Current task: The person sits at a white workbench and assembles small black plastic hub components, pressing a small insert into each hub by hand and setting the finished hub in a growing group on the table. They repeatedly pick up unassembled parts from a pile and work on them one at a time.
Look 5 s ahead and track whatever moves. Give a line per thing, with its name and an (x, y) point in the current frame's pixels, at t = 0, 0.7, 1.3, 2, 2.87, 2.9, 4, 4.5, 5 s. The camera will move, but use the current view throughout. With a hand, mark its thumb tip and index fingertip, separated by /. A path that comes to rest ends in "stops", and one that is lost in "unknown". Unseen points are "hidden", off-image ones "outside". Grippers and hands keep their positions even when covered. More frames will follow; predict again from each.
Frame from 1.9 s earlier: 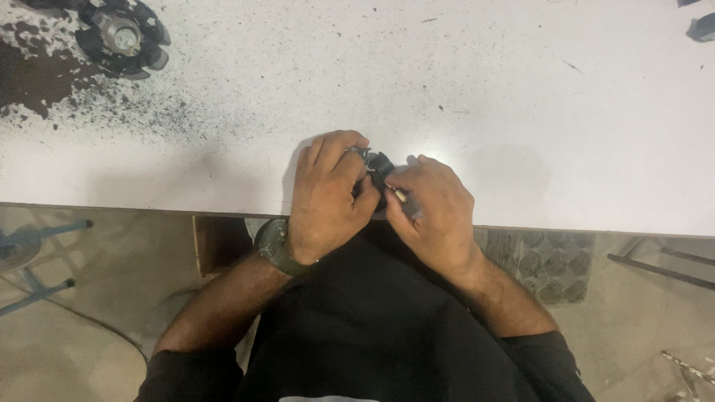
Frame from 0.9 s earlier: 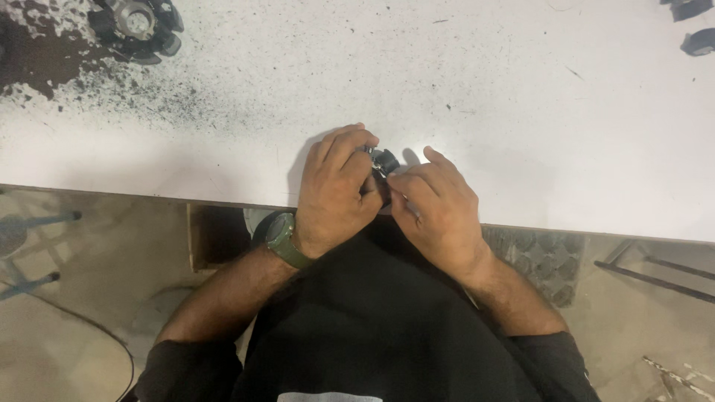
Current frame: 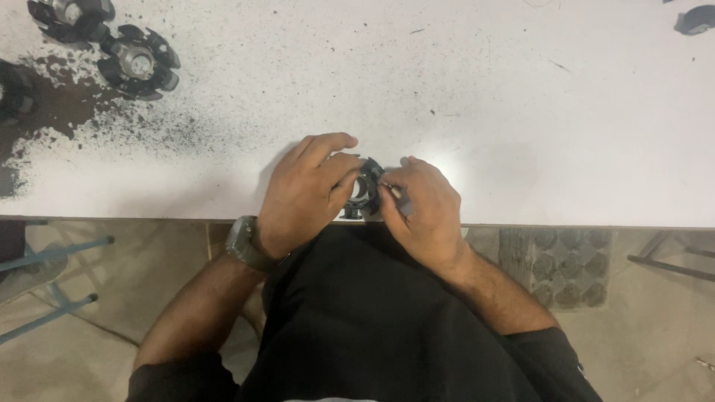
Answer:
small scraper blade with cream grip: (394, 191) (394, 195) (394, 197) (393, 197) (393, 194) (393, 194) (397, 192) (398, 193) (386, 169)
left hand: (354, 177)/(357, 161) (345, 177)/(346, 170) (343, 181)/(342, 175) (348, 181)/(338, 173) (350, 178)/(349, 172) (350, 179)/(349, 170) (344, 165)/(349, 165) (346, 166)/(343, 166) (348, 169)/(343, 169)

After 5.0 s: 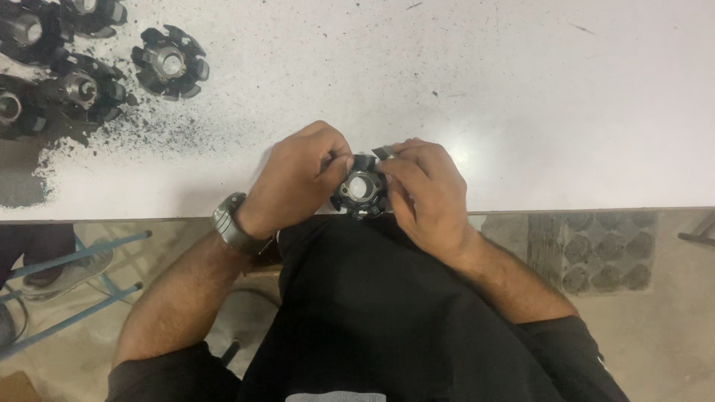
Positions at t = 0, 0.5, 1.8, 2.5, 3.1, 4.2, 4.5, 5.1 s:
small scraper blade with cream grip: (387, 156) (384, 165) (382, 138) (379, 139) (377, 140) (387, 136) (388, 137) (397, 178)
left hand: (348, 159)/(344, 159) (346, 154)/(340, 152) (343, 173)/(339, 153) (339, 163)/(340, 158) (343, 151)/(338, 159) (355, 177)/(360, 159) (351, 179)/(351, 167) (383, 223)/(332, 146)
right hand: (392, 177)/(384, 166) (359, 222)/(373, 175) (366, 176)/(375, 155) (365, 177)/(374, 156) (363, 179)/(372, 156) (372, 172)/(379, 150) (371, 173)/(381, 152) (396, 185)/(396, 170)

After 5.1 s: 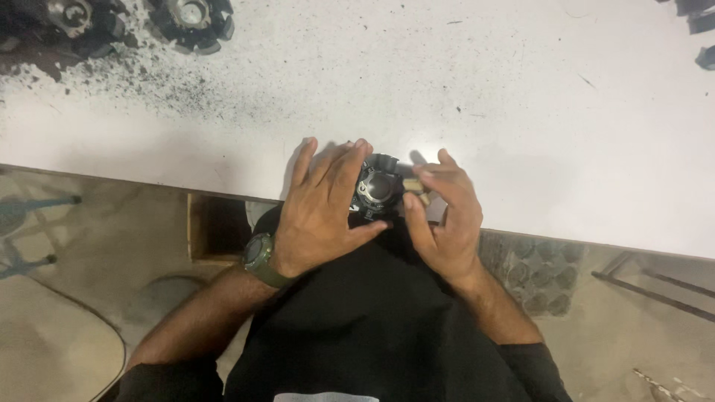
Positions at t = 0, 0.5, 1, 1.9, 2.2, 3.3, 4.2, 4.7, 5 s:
black toothed hub with metal center: (378, 186) (384, 187) (381, 186) (381, 184) (467, 142) (566, 77) stops
black toothed hub with metal center: (190, 13) (190, 13) (190, 13) (190, 13) (190, 13) (383, 171) (381, 180) stops
small scraper blade with cream grip: (413, 185) (402, 204) (398, 201) (466, 169) (491, 157) (426, 193) (416, 197) stops
left hand: (386, 228)/(361, 143) (385, 229)/(358, 144) (387, 229)/(358, 142) (385, 224)/(357, 138) (285, 98)/(202, 3) (391, 188)/(391, 161) (388, 177)/(381, 172) (383, 181)/(375, 177) (388, 181)/(382, 172)
right hand: (408, 192)/(416, 178) (390, 196)/(397, 188) (390, 190)/(389, 184) (388, 187)/(388, 181) (478, 146)/(485, 138) (422, 194)/(435, 181) (405, 195)/(414, 179) (405, 192)/(413, 182) (406, 194)/(416, 185)

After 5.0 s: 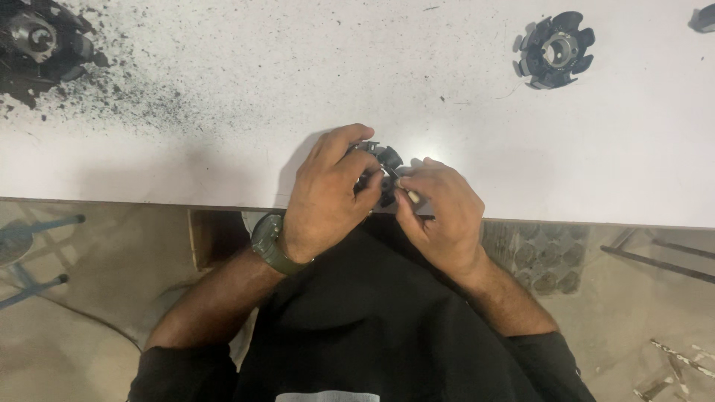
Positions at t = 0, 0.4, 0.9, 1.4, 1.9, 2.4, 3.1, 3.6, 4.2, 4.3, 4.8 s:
black toothed hub with metal center: (372, 174) (373, 174) (374, 176) (373, 178) (373, 184) (379, 182) (379, 182) (377, 185) (379, 186) (380, 186) (455, 149)
black toothed hub with metal center: (40, 40) (40, 40) (40, 40) (40, 40) (40, 40) (40, 40) (40, 40) (40, 40) (40, 40) (40, 40) (88, 42)
small scraper blade with cream grip: (411, 194) (410, 196) (409, 195) (408, 204) (413, 182) (411, 184) (413, 184) (412, 178) (405, 206) (402, 203) (482, 155)
left hand: (378, 177)/(371, 169) (377, 175)/(369, 170) (374, 176)/(366, 170) (373, 175)/(369, 169) (376, 176)/(373, 150) (370, 172)/(373, 148) (359, 167)/(363, 154) (362, 180)/(371, 165) (362, 192)/(365, 173) (362, 195)/(365, 174) (198, 62)/outside
right hand: (397, 189)/(406, 179) (396, 189)/(402, 181) (396, 188)/(405, 180) (397, 189)/(396, 183) (400, 174)/(410, 168) (396, 180)/(406, 171) (397, 181)/(407, 170) (398, 178)/(407, 167) (390, 196)/(399, 191) (389, 195)/(398, 190) (469, 146)/(479, 143)

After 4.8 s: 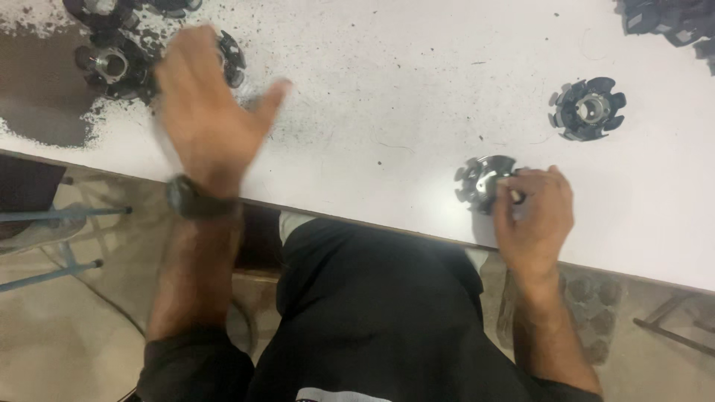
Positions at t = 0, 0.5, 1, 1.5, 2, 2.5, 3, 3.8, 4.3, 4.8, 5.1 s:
black toothed hub with metal center: (488, 184) (560, 165) (566, 168) stops
black toothed hub with metal center: (212, 61) (356, 155) (405, 192) (402, 191) (404, 191) (402, 193) (405, 196) (410, 202) (408, 203) (414, 203) (416, 202)
small scraper blade with cream grip: (513, 193) (584, 171) (446, 209) (429, 214) (432, 210) (428, 214) (439, 209) (442, 207) (427, 219) (428, 226) (430, 225)
left hand: (282, 86)/(214, 27) (378, 185)/(357, 100) (411, 202)/(411, 181) (396, 196)/(398, 184) (399, 194)/(395, 190) (399, 194)/(398, 186) (400, 192)/(396, 176) (395, 202)/(401, 185) (389, 200)/(392, 189) (399, 194)/(399, 184) (395, 200)/(398, 186)
right hand: (501, 184)/(511, 181) (578, 173)/(591, 171) (439, 209)/(453, 199) (418, 208)/(425, 196) (422, 206)/(430, 194) (421, 206)/(425, 198) (430, 202)/(437, 193) (431, 205)/(438, 195) (416, 214)/(423, 205) (418, 220)/(428, 216) (417, 214)/(426, 209)

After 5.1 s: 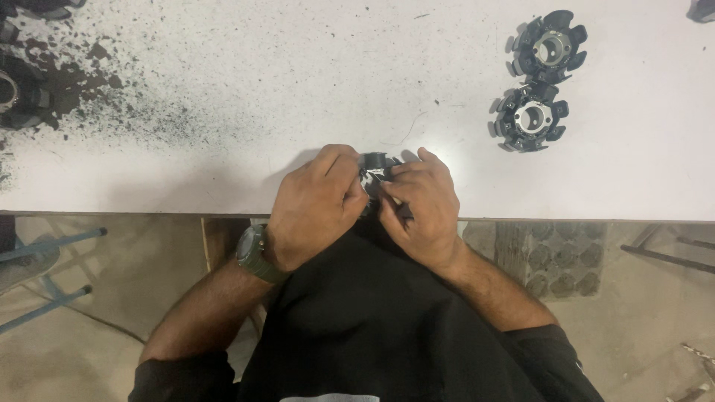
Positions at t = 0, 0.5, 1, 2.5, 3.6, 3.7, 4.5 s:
black toothed hub with metal center: (374, 184) (373, 185) (474, 149) (524, 125) stops
small scraper blade with cream grip: (397, 203) (388, 197) (499, 148) (401, 186) (417, 183) (410, 180) (407, 178)
right hand: (382, 193)/(389, 188) (383, 190)/(386, 187) (492, 148)/(503, 142) (393, 183)/(396, 168) (405, 177)/(409, 168) (402, 175)/(407, 167) (397, 177)/(402, 166)

